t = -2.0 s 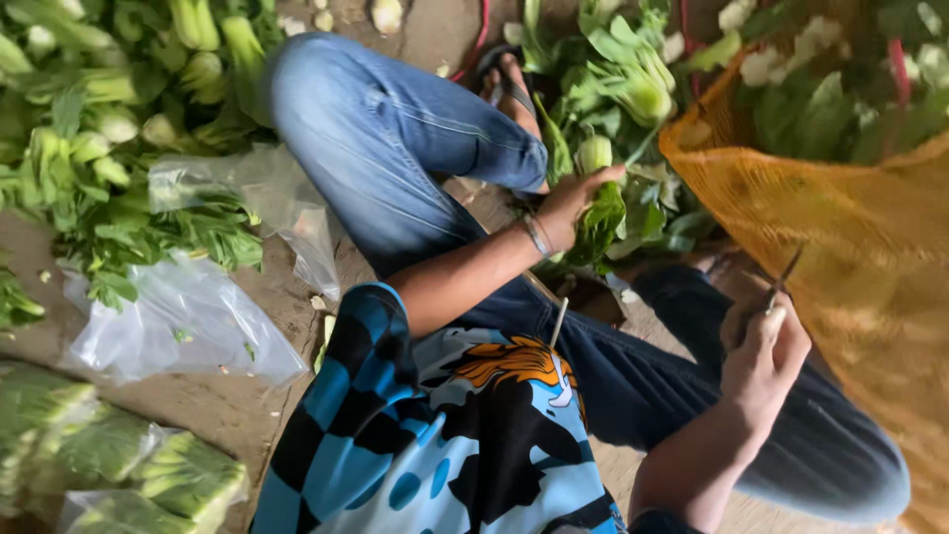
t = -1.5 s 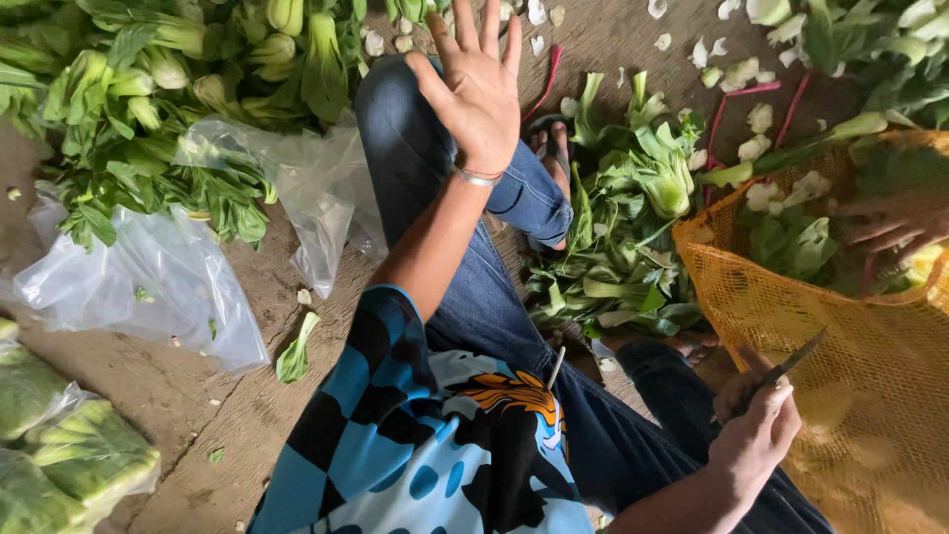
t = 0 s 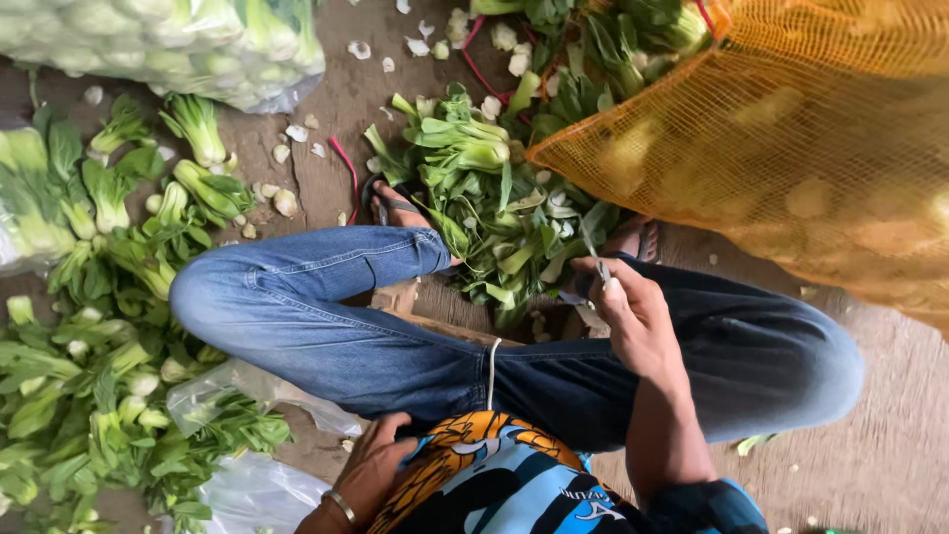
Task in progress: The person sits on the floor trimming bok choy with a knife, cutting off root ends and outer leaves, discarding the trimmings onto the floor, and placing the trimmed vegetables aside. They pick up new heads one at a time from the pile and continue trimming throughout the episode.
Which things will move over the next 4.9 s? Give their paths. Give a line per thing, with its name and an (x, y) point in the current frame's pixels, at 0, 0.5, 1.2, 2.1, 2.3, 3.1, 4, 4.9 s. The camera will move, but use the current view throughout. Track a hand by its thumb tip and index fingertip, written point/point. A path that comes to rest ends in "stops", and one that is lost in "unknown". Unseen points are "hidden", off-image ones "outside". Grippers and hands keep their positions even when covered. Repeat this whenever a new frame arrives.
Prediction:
knife with black handle: (599, 264) (589, 268) (596, 267) (604, 267) (601, 270) (618, 264) (515, 282) (568, 254)
bok choy head: (463, 144) (463, 144) (463, 144) (463, 144) (463, 144) (457, 142) (501, 262) (529, 325)
left hand: (421, 468)/(424, 439) (448, 474)/(471, 447) (411, 499)/(410, 500) (414, 503)/(392, 518) (429, 479)/(433, 485) (492, 147)/(507, 113) (501, 293)/(464, 238) (473, 282)/(498, 245)
right hand: (606, 283)/(579, 264) (593, 292)/(568, 269) (602, 284)/(574, 266) (611, 277)/(580, 265) (605, 281)/(578, 267) (626, 280)/(600, 263) (466, 309)/(509, 263) (559, 271)/(521, 264)

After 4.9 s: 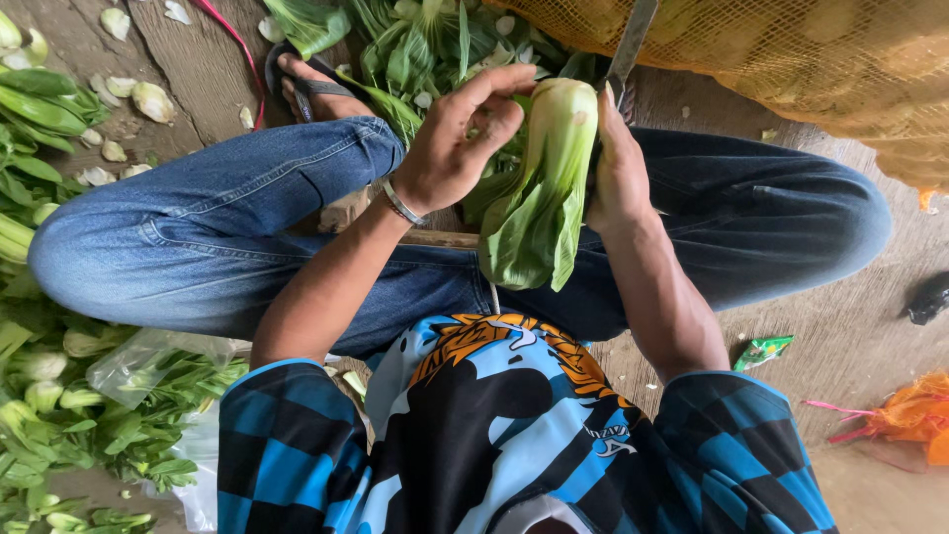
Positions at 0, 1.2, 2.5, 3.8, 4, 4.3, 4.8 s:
knife with black handle: (620, 67) (572, 133) (598, 92) (528, 160) (625, 134) (545, 137) (510, 171)
bok choy head: (549, 178) (506, 137) (456, 129) (475, 147) (451, 135) (451, 105) (472, 146)
left hand: (516, 116)/(527, 66) (502, 178)/(511, 107) (447, 130)/(494, 89) (459, 180)/(487, 134) (447, 170)/(486, 140) (465, 150)/(477, 109) (481, 198)/(493, 145)
right hand: (612, 91)/(552, 94) (523, 148)/(539, 116) (553, 125)/(586, 90) (526, 196)/(529, 157) (596, 183)/(561, 159) (557, 146)/(579, 121) (528, 193)/(553, 157)

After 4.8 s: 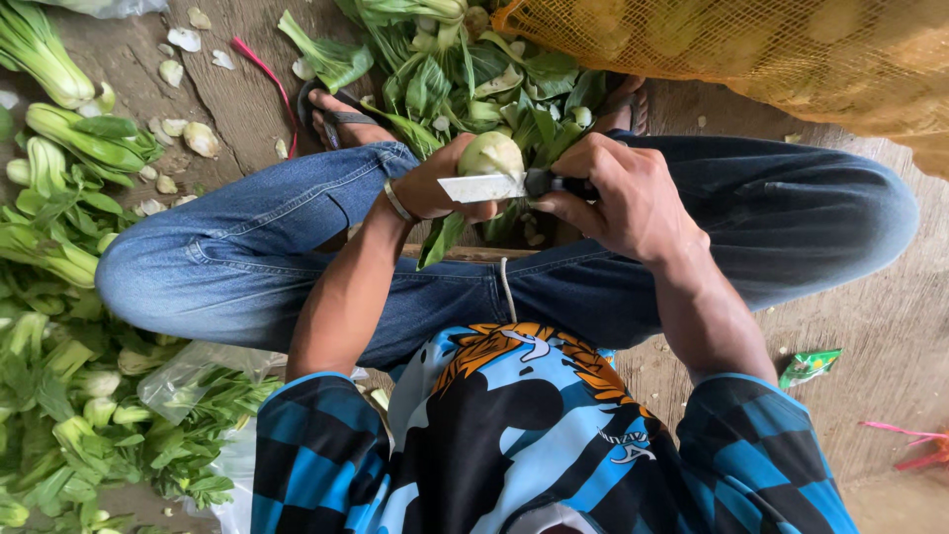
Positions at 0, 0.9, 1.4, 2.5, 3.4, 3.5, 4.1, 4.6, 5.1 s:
knife with black handle: (522, 184) (628, 126) (686, 62) (777, 55) (558, 173) (554, 178) (549, 180) (553, 187) (608, 142)
bok choy head: (486, 163) (502, 110) (226, 50) hidden hidden hidden hidden hidden hidden
small bok choy head: (423, 7) (423, 7) (423, 7) outside (530, 123) (536, 133) (538, 147) (531, 163) (521, 163)
left hand: (498, 212)/(508, 162) (522, 115)/(535, 91) (164, 114)/(174, 100) outside (552, 155)/(542, 93) (552, 161)/(546, 107) (550, 181)/(545, 127) (533, 197)/(541, 153) (531, 196)/(534, 154)
right hand: (541, 205)/(564, 168) (643, 136)/(657, 129) (688, 52)/(684, 60) (802, 53)/(779, 59) (568, 193)/(596, 159) (566, 200)/(591, 167) (560, 204)/(584, 169) (569, 210)/(590, 172) (610, 158)/(642, 133)

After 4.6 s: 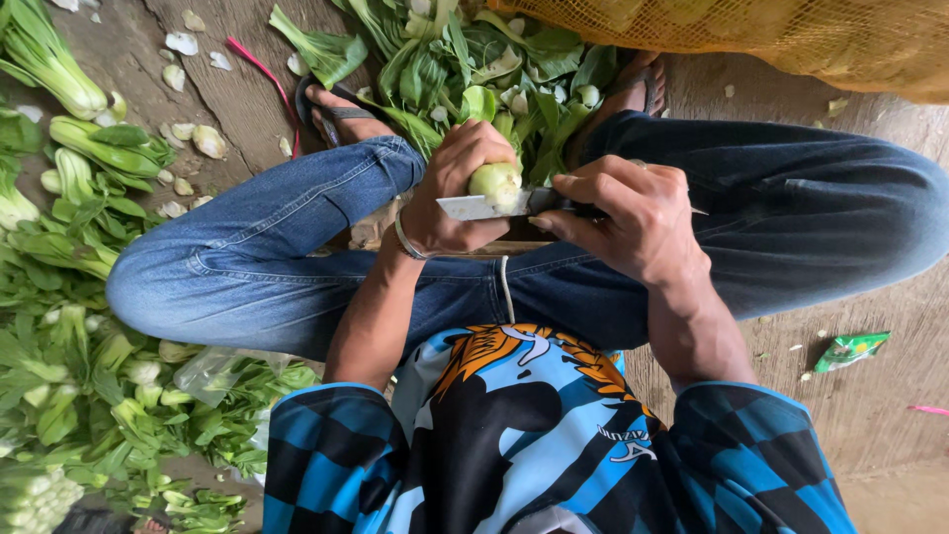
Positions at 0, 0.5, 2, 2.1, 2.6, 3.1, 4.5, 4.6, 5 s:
knife with black handle: (522, 202) (581, 152) (713, 30) (690, 10) outside outside outside outside outside
small bok choy head: (495, 181) (488, 180) (609, 81) (611, 72) hidden hidden hidden hidden hidden
left hand: (507, 209)/(509, 167) (504, 208)/(504, 167) (585, 133)/(537, 23) (600, 137)/(574, 30) (434, 1)/(463, 19) (561, 53)/(575, 62) outside outside outside
right hand: (540, 225)/(560, 186) (584, 168)/(618, 140) (652, 51)/(673, 32) (641, 41)/(653, 30) (637, 17)/outside (640, 26)/outside outside outside outside

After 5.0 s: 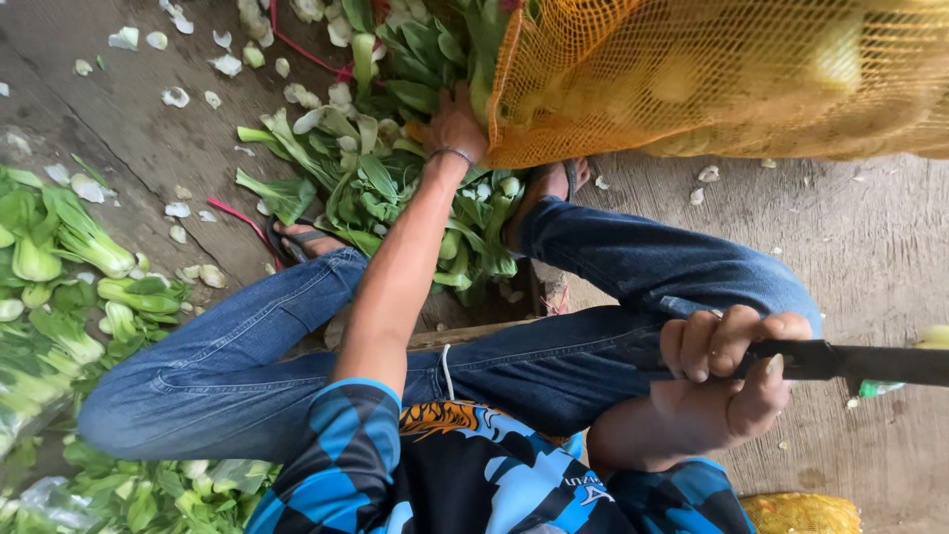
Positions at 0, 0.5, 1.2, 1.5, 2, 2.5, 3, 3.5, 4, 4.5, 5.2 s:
knife with black handle: (830, 360) (715, 337) (342, 349) (312, 316) (307, 316) (293, 360) (315, 369) (313, 374) (303, 402) (349, 285) (321, 314)
large bok choy head: (477, 67) (283, 106) (294, 308) (310, 348) (345, 346) (310, 342) (311, 348) (334, 344) (316, 355) (310, 381) (321, 352)
left hand: (488, 123)/(465, 73) (318, 154)/(224, 133) (204, 284)/(257, 245) (302, 359)/(270, 269) (368, 353)/(324, 285) (318, 376)/(296, 283) (298, 379)/(308, 282) (343, 388)/(335, 288) (350, 397)/(314, 324) (344, 421)/(300, 350) (361, 401)/(265, 287)
right hand: (780, 371)/(767, 335) (660, 338)/(661, 314) (350, 372)/(361, 328) (323, 365)/(309, 306) (320, 343)/(314, 302) (293, 391)/(311, 321) (338, 378)/(321, 354) (341, 384)/(321, 356) (333, 408)/(310, 379) (364, 309)/(362, 276) (316, 377)/(324, 294)

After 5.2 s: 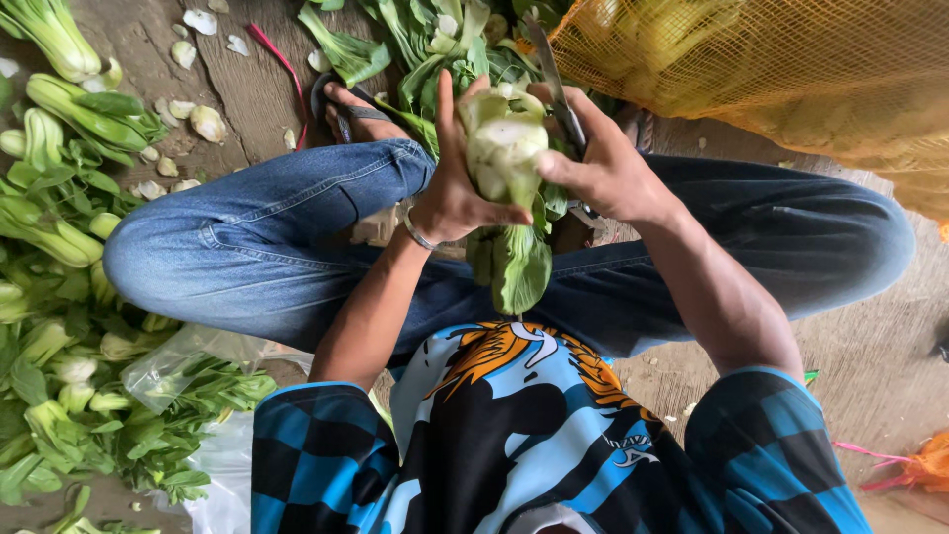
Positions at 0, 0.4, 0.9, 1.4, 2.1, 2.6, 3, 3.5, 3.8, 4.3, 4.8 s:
knife with black handle: (558, 96) (571, 137) (575, 121) (577, 117) (579, 130) (512, 162) (511, 196) (580, 101) (548, 133) (624, 14) (578, 51)
large bok choy head: (506, 156) (498, 171) (467, 129) (488, 127) (491, 149) (469, 128) (484, 169) (486, 181) (516, 158) (578, 98) hidden
left hand: (524, 225)/(441, 74) (529, 203)/(510, 127) (500, 146)/(460, 99) (514, 179)/(480, 89) (504, 203)/(500, 128) (496, 185)/(475, 105) (505, 209)/(504, 139) (495, 242)/(503, 152) (495, 175)/(515, 135) (561, 99)/(580, 82) (107, 58)/(68, 15)
right hand: (541, 158)/(535, 91) (527, 215)/(522, 111) (538, 192)/(563, 124) (519, 164)/(542, 84) (543, 178)/(557, 136) (517, 181)/(538, 137) (518, 210)/(551, 162) (578, 123)/(601, 87) (516, 193)/(534, 122) (588, 31)/(602, 2) (566, 95)/(584, 57)

